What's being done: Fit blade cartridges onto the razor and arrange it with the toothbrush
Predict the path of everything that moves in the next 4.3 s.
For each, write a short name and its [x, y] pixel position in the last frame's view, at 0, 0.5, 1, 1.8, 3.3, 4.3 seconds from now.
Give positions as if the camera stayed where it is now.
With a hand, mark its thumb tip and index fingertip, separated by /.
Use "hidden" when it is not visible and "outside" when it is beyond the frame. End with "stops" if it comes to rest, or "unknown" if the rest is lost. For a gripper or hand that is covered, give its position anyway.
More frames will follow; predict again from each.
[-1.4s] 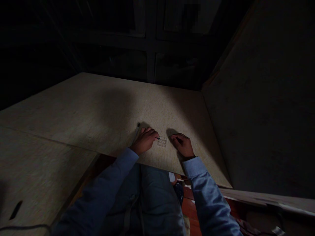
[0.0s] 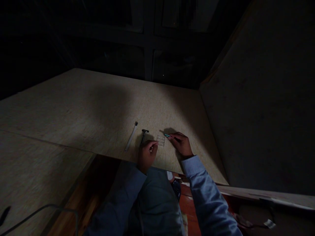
blade cartridge with green strip: [167, 136] [161, 138] [161, 138] [160, 139] [160, 139] [154, 137]
clear plastic cartridge tray: [160, 140] [160, 141] [160, 142] [160, 143] [159, 142] [154, 140]
left hand: [156, 144]/[159, 144] [160, 147]/[161, 142] [159, 147]/[162, 145] [162, 147]/[161, 139] [156, 146]/[158, 138] [146, 151]/[153, 150]
right hand: [169, 137]/[167, 136] [164, 141]/[161, 138] [163, 141]/[161, 138] [164, 142]/[160, 141] [162, 145]/[160, 141] [160, 148]/[156, 147]

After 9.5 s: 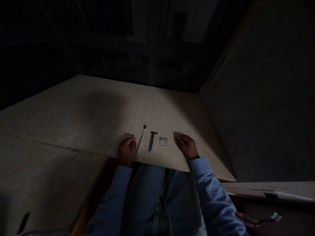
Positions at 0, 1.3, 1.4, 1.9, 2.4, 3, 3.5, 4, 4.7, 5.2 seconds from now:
black and silver razor handle: [152, 142] [156, 146] [160, 146] [158, 149] [155, 149] [158, 149] [160, 150] [167, 152] [167, 152] [162, 151]
dark blade cartridge: [154, 132] [156, 132] [159, 133] [164, 137] [160, 138] [163, 139] [166, 142] [175, 147] [174, 146] [167, 142]
left hand: [133, 142]/[136, 140] [159, 144]/[159, 137] [162, 144]/[161, 136] [161, 141]/[160, 139] [155, 138]/[156, 144] [159, 141]/[163, 146] [163, 142]/[165, 149] [173, 147]/[173, 154] [174, 148]/[173, 151] [166, 144]/[166, 148]
right hand: [178, 139]/[175, 139] [178, 139]/[174, 138] [178, 139]/[174, 138] [178, 139]/[175, 138] [178, 139]/[175, 138] [178, 139]/[175, 138] [178, 145]/[173, 139] [177, 153]/[171, 144] stops

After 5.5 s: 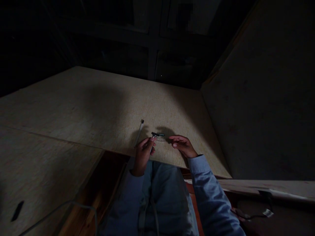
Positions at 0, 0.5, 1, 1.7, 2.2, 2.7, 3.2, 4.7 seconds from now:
black and silver razor handle: [152, 145] [152, 146] [160, 148] [165, 150] [166, 151] [166, 152] [165, 151] [160, 149]
dark blade cartridge: [156, 134] [156, 135] [167, 139] [172, 144] [173, 146] [174, 145] [173, 145] [199, 150]
left hand: [156, 138]/[156, 140] [155, 138]/[157, 140] [164, 142]/[166, 145] [170, 145]/[169, 150] [170, 147]/[170, 155] [170, 147]/[168, 156] [170, 147]/[169, 154] [166, 145]/[165, 143]
right hand: [172, 145]/[169, 138] [171, 145]/[169, 138] [171, 147]/[167, 136] [173, 150]/[168, 140] [175, 153]/[168, 142] [175, 151]/[169, 141] [176, 152]/[169, 142] [199, 157]/[199, 148]

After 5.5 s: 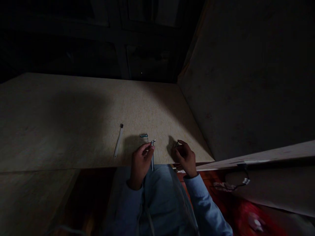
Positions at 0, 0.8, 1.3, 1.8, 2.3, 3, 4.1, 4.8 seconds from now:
white toothbrush: [119, 140] [119, 140] [120, 132] [119, 141] [119, 143] [131, 161] [135, 166] [131, 160]
black and silver razor handle: [153, 154] [160, 146] [156, 143] stops
dark blade cartridge: [177, 144] [179, 149] [179, 148] [178, 148] [177, 148] [148, 144] [148, 148] [143, 151]
left hand: [154, 147]/[153, 145] [160, 138]/[159, 137] [131, 132]/[129, 130] [121, 144]/[120, 142] [121, 147]/[123, 145] [131, 161]/[137, 151] [131, 169]/[139, 162] [131, 160]/[139, 154]
right hand: [174, 149]/[177, 141] [178, 154]/[179, 145] [178, 154]/[179, 146] [178, 154]/[178, 147] [177, 153]/[178, 146] [145, 155]/[147, 139] [145, 158]/[151, 141] [141, 161]/[144, 142]

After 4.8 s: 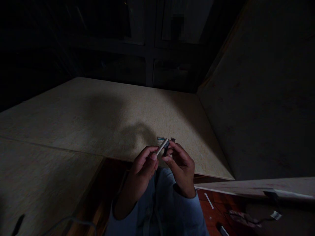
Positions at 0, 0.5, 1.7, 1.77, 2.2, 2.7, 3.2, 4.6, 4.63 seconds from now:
white toothbrush: [156, 155] hidden [155, 151] [155, 151] [155, 150] [151, 148] [155, 151] [165, 159] [165, 159]
dark blade cartridge: [166, 149] [170, 147] [167, 149] [168, 148] [169, 146] [164, 150] [164, 157] [176, 145] [176, 145]
right hand: [164, 157]/[168, 142] [168, 154]/[172, 140] [164, 156]/[169, 142] [164, 156]/[170, 142] [164, 152]/[171, 144] [166, 155]/[165, 151] [163, 164]/[164, 147] [174, 153]/[178, 141] [173, 153]/[177, 142]

